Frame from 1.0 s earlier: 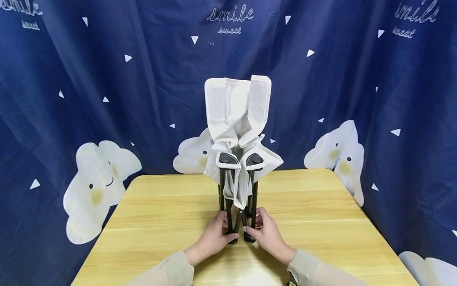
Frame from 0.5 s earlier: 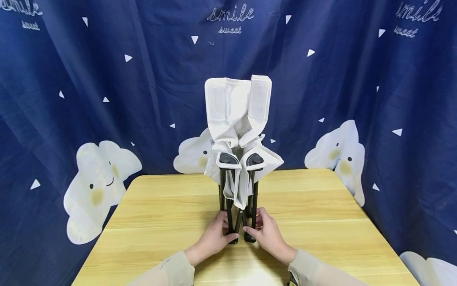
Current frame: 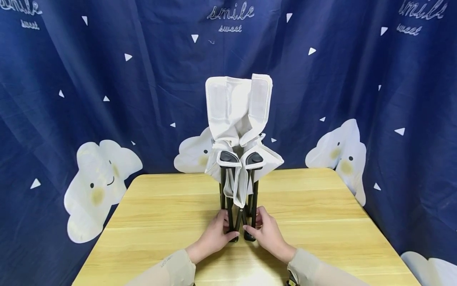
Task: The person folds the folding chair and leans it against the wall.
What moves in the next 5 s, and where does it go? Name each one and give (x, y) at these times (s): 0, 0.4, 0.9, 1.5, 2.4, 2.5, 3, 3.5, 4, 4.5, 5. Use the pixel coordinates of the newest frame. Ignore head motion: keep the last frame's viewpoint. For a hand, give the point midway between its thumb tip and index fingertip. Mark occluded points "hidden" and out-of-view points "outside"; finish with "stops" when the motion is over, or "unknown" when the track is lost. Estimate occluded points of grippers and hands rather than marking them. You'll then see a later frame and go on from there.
white folding chair with black legs: (241, 156) (240, 154) (240, 152) (240, 150) (241, 147) (241, 147) (240, 146) (240, 144) stops
left hand: (234, 227) (234, 224) (233, 220) (233, 216) (234, 214) (234, 214) (234, 212) (233, 208) (233, 206) stops
right hand: (247, 224) (246, 222) (245, 218) (245, 214) (245, 210) (245, 209) (246, 205) (245, 203) (243, 201) stops

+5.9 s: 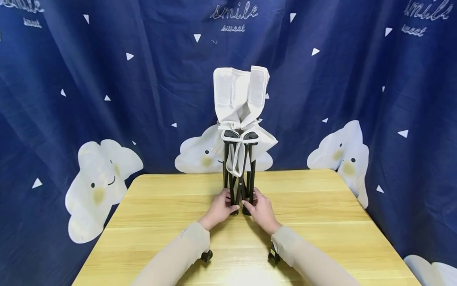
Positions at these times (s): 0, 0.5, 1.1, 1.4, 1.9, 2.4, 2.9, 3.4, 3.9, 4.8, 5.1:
white folding chair with black legs: (241, 138) (240, 137) (240, 134) (240, 134) (240, 133) (240, 133) (239, 132) stops
left hand: (235, 202) (235, 200) (235, 194) (234, 193) (234, 190) (234, 190) (233, 188) (234, 188) (234, 186) (236, 185) (235, 182)
right hand: (244, 196) (244, 194) (243, 191) (243, 189) (243, 189) (243, 189) (242, 187) (242, 185) (244, 183) (249, 176) (248, 175)

